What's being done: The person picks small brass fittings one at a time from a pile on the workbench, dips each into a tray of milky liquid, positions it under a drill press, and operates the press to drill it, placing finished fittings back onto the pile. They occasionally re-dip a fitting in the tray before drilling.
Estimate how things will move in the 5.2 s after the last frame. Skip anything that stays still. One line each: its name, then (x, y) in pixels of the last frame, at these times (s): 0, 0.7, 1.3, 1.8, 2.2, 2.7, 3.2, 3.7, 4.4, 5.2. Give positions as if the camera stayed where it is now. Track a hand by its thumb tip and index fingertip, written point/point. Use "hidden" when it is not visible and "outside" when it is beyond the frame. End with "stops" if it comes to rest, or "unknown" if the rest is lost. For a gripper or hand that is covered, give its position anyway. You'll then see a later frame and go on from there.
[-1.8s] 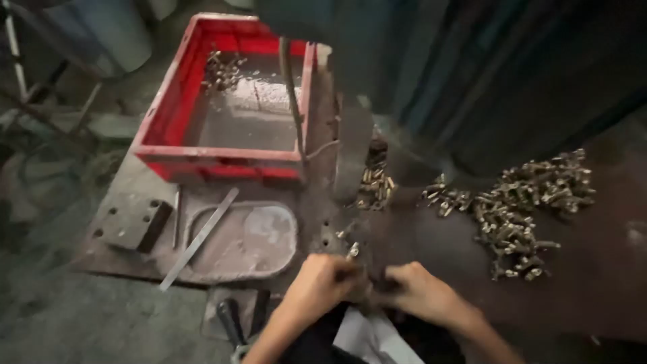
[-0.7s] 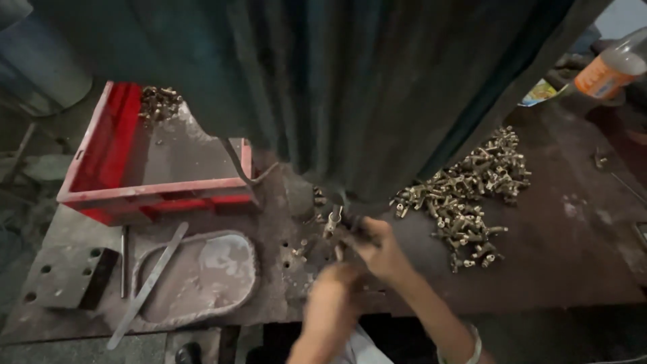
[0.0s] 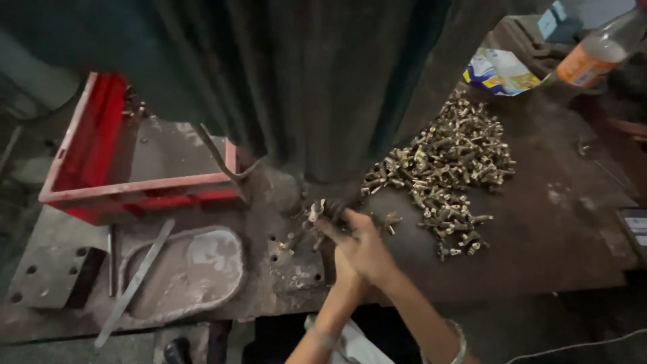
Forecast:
brass fitting with two-holed flange: hidden hidden hidden hidden hidden (363, 286) (329, 277) (296, 267) stops
handful of small brass fittings: (460, 240) (460, 240) (468, 216) (393, 227) (390, 228) (384, 230) stops
left hand: (371, 243)/(368, 236) (416, 296)/(417, 285) (489, 258)/(489, 229) (398, 270)/(406, 244) (430, 229)/(439, 225) (342, 295)/(349, 282) (320, 302)/(328, 279) (335, 272)/(343, 248) (400, 243)/(401, 232) (213, 281)/(217, 269)
right hand: (320, 225)/(316, 216) (333, 227)/(325, 222) (331, 228)/(333, 217) (322, 223)/(338, 209) (327, 224)/(330, 215) (325, 229)/(314, 219) (330, 227)/(320, 223) (325, 223)/(317, 220) (321, 222)/(312, 213) (313, 230)/(306, 224)

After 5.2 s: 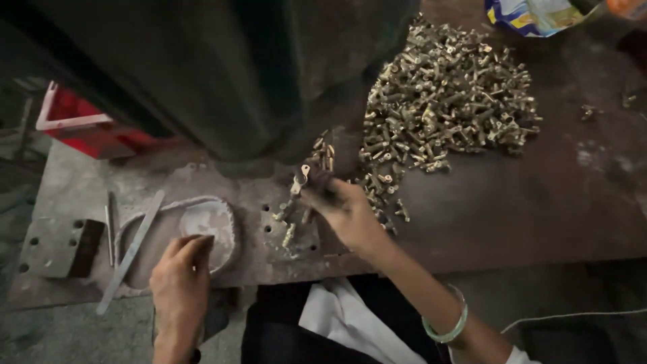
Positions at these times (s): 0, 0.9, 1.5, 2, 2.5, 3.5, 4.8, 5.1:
brass fitting with two-holed flange: (283, 210) (283, 210) (283, 210) (283, 210) (283, 210) (283, 210) (283, 210) (286, 225)
left hand: (205, 249)/(208, 237) (265, 260)/(262, 247) (281, 257)/(279, 247) (285, 254)/(283, 244) (286, 259)/(285, 248) (288, 262)/(286, 250) (283, 232)/(275, 219) (287, 220)/(289, 204)
right hand: (306, 197)/(299, 191) (303, 191)/(299, 180) (306, 189)/(299, 176) (305, 187)/(300, 182) (306, 188)/(297, 176) (305, 186)/(296, 179) (308, 188)/(302, 184) (310, 192)/(305, 184)

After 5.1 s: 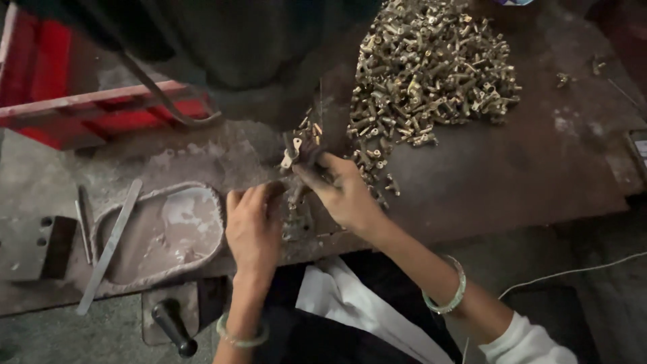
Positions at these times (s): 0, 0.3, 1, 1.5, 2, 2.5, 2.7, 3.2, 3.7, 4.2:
brass fitting with two-holed flange: (290, 154) (296, 164) (307, 191) hidden hidden hidden hidden hidden hidden hidden
brass fitting with two-holed flange: (275, 205) (279, 222) hidden hidden (289, 179) (298, 154) (287, 154) (284, 158) stops
brass fitting with two-holed flange: hidden hidden hidden hidden hidden hidden hidden (318, 212) (278, 221) (277, 219)
small dark rag: (310, 154) (316, 166) (327, 187) (314, 205) (311, 175) (320, 160) (309, 156) (305, 157) (305, 155) (308, 159)
left hand: (276, 202)/(277, 185) (274, 230)/(264, 210) (280, 205)/(282, 184) (200, 231)/(210, 206) (286, 198)/(278, 181) (301, 205)/(297, 208) (378, 193)/(379, 185) (315, 227)/(305, 210) (313, 209)/(309, 198) (398, 165)/(402, 156)
right hand: (300, 171)/(293, 164) (303, 174)/(296, 169) (317, 204)/(313, 195) (341, 235)/(322, 219) (302, 194)/(300, 177) (299, 175)/(295, 164) (302, 174)/(316, 160) (293, 175)/(287, 162) (293, 174)/(288, 157) (296, 176)/(294, 161)

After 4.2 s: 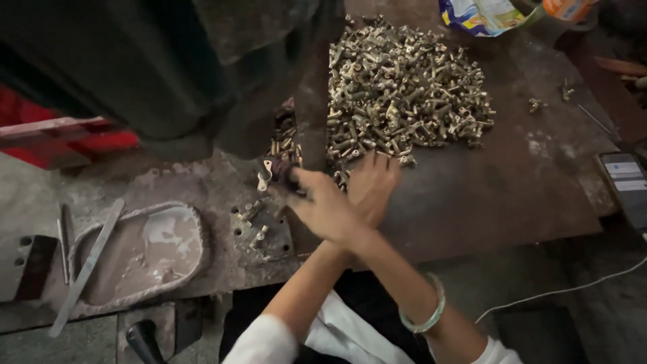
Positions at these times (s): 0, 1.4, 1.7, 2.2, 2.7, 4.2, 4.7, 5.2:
brass fitting with two-holed flange: (251, 211) (251, 211) (251, 211) (251, 211) (251, 211) (258, 233) (266, 242) (267, 244)
left hand: (380, 178)/(383, 169) (175, 261)/(177, 251) (177, 268)/(181, 260) (243, 262)/(236, 252) (247, 235)/(236, 220) (257, 245)/(246, 224) (261, 249)/(252, 228) (263, 252)/(253, 231)

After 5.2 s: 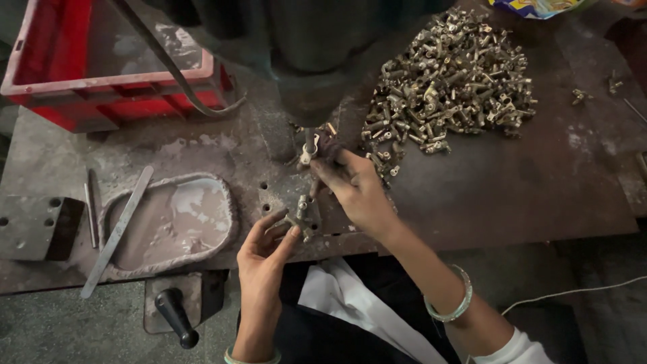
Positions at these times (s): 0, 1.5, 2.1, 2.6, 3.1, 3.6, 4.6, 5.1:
brass fitting with two-holed flange: (309, 150) (308, 151) (309, 145) (310, 145) (310, 147) (312, 147) (319, 194) (213, 155)
small dark rag: (330, 149) (328, 149) (330, 145) (331, 144) (331, 145) (332, 152) (340, 193) (320, 201)
left hand: (296, 232)/(286, 211) (301, 233)/(292, 214) (300, 235)/(292, 216) (298, 236)/(290, 215) (299, 237)/(289, 214) (294, 237)/(284, 216) (272, 190)/(276, 172) (182, 164)/(190, 153)
right hand: (315, 166)/(305, 156) (316, 167)/(308, 166) (317, 161)/(307, 153) (318, 160)/(308, 154) (317, 161)/(306, 152) (317, 162)/(306, 153) (332, 207)/(327, 196) (343, 224)/(325, 214)

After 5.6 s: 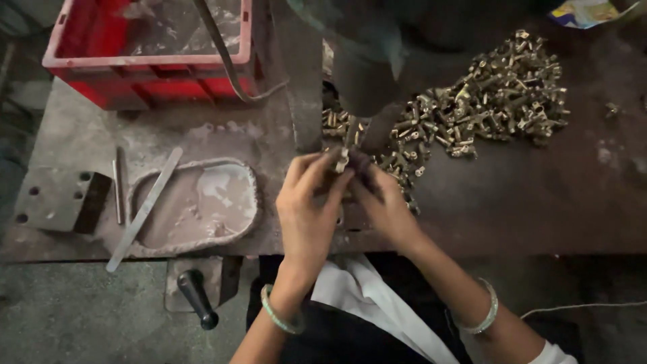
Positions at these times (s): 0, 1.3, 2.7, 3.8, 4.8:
brass fitting with two-holed flange: (343, 160) (340, 149) (339, 147) (343, 148) (344, 144)
brass fitting with two-holed flange: hidden (374, 241) hidden (329, 200) (329, 200)
small dark rag: (361, 165) (361, 144) (360, 145) (364, 151) (365, 148)
left hand: (350, 177)/(340, 153) (365, 229)/(361, 232) (351, 216)/(350, 200) (233, 218)/(232, 208) (327, 223)/(316, 219)
right hand: (351, 180)/(343, 158) (349, 162)/(339, 154) stops

